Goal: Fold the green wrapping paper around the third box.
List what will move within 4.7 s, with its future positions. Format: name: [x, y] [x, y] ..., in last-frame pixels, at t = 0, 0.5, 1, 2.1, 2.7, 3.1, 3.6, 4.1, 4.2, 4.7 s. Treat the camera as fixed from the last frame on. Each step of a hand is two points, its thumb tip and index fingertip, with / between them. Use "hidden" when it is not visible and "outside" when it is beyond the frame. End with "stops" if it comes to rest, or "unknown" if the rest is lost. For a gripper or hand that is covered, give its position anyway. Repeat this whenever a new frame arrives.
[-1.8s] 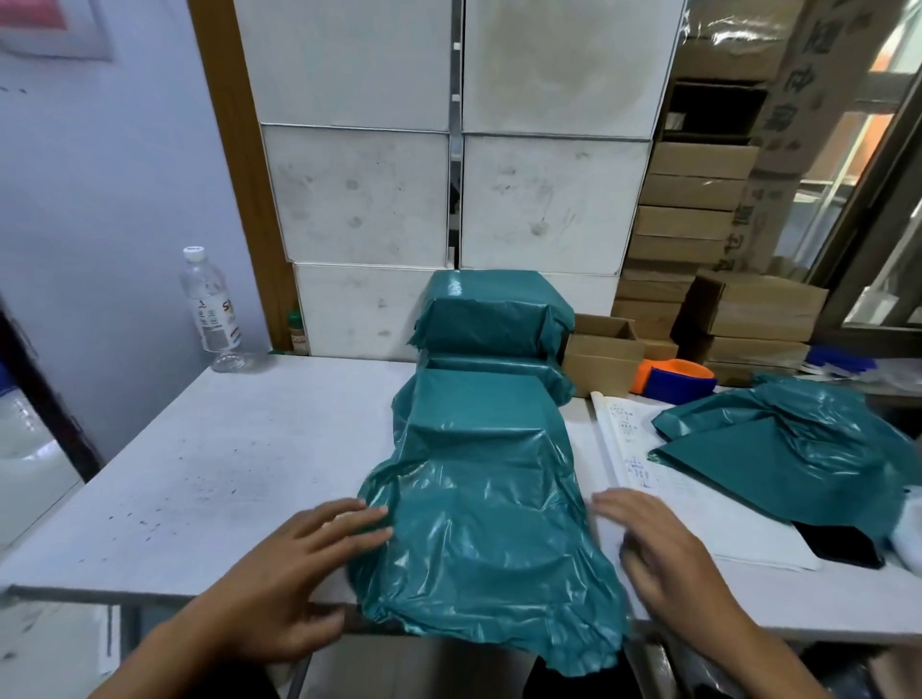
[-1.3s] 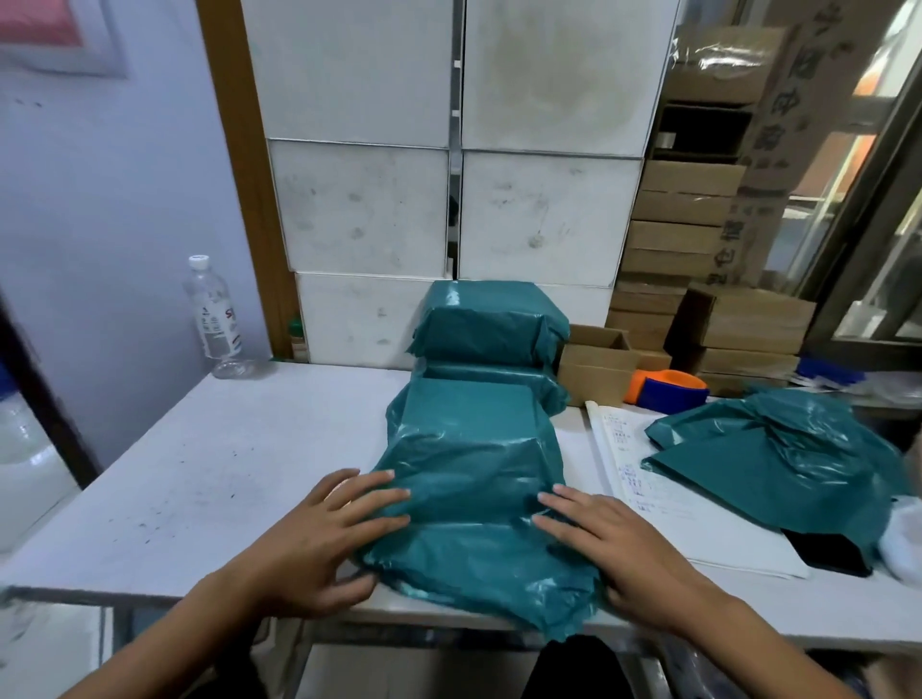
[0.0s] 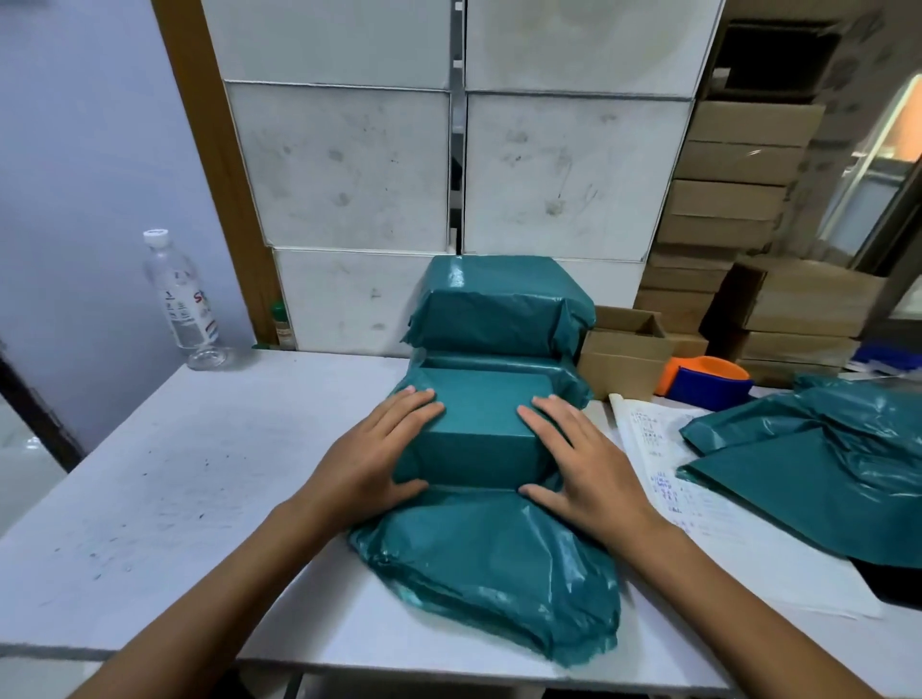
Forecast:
box in green plastic wrapping: [478, 464] [491, 453] [499, 498] [486, 503] [486, 462] [496, 477] [507, 462] [501, 479] stops
left hand: [428, 488]/[439, 402] [430, 477]/[444, 402] [437, 526]/[441, 433] [377, 589]/[410, 588] [396, 416]/[402, 444] [411, 416]/[419, 441] [421, 385]/[430, 392] [417, 402]/[397, 421] [414, 405]/[399, 424] [413, 410]/[412, 429]
right hand: [519, 491]/[522, 404] [541, 480]/[540, 401] [556, 539]/[559, 448] [618, 577]/[583, 553] [608, 509]/[585, 464] [579, 488]/[570, 459] [586, 418]/[583, 434] [583, 418]/[572, 419] [582, 422]/[579, 447] [576, 437]/[556, 433]

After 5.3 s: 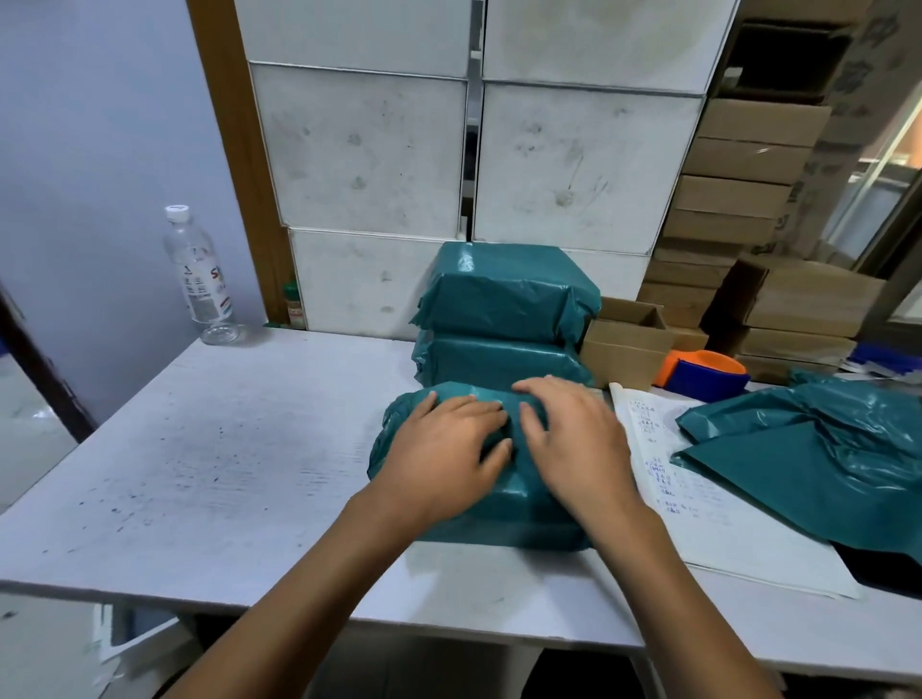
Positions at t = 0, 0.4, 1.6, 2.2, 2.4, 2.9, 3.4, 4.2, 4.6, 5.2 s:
left hand: [505, 434]/[510, 412] [512, 434]/[497, 392] [446, 405]/[469, 400] [439, 403]/[445, 407] [438, 403]/[444, 410] [440, 403]/[449, 408] [400, 374]/[420, 356] [489, 422]/[479, 399] [469, 409]/[471, 400] [486, 398]/[499, 392]
right hand: [529, 406]/[519, 388] [506, 411]/[506, 409] [539, 407]/[531, 411] [550, 408]/[534, 416] [557, 407]/[533, 416] [556, 408]/[534, 415] [624, 416]/[615, 392] [501, 421]/[516, 408] [502, 417]/[516, 407] [512, 399]/[503, 392]

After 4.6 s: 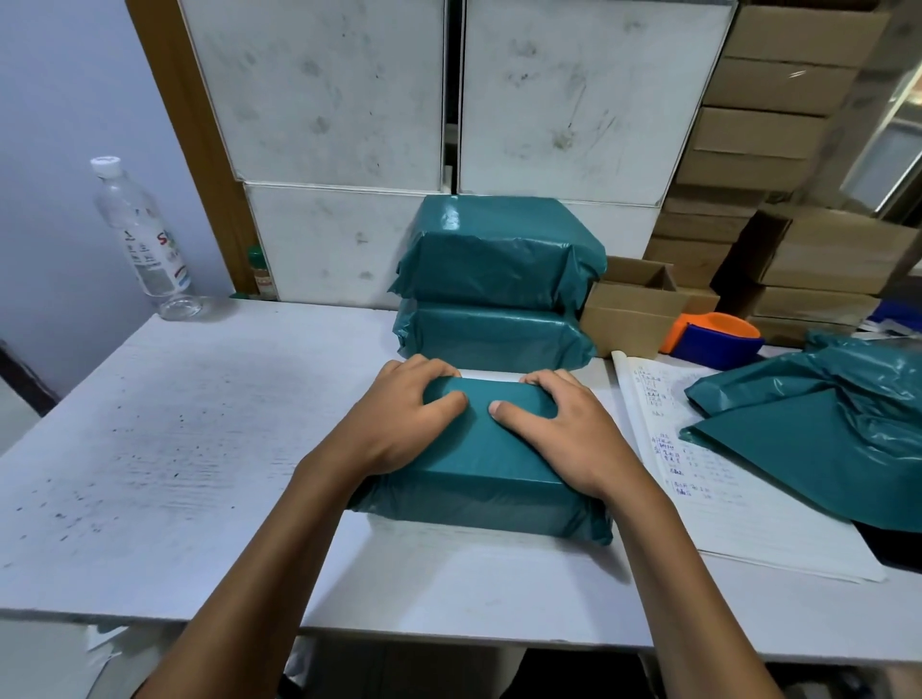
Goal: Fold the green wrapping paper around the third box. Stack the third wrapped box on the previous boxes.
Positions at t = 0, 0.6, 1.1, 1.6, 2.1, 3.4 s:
box in green plastic wrapping: [484, 458] [492, 456] [495, 459] [480, 456] [479, 464] [519, 180]
left hand: [458, 390]/[461, 379] [477, 378]/[492, 370] [477, 380]/[475, 388] [434, 385]/[444, 392] [422, 384]/[434, 400] [448, 95]/[463, 98]
right hand: [495, 400]/[511, 386] [507, 378]/[496, 370] [512, 378]/[525, 398] [547, 397]/[534, 401] [552, 393]/[537, 397] [580, 119]/[574, 141]

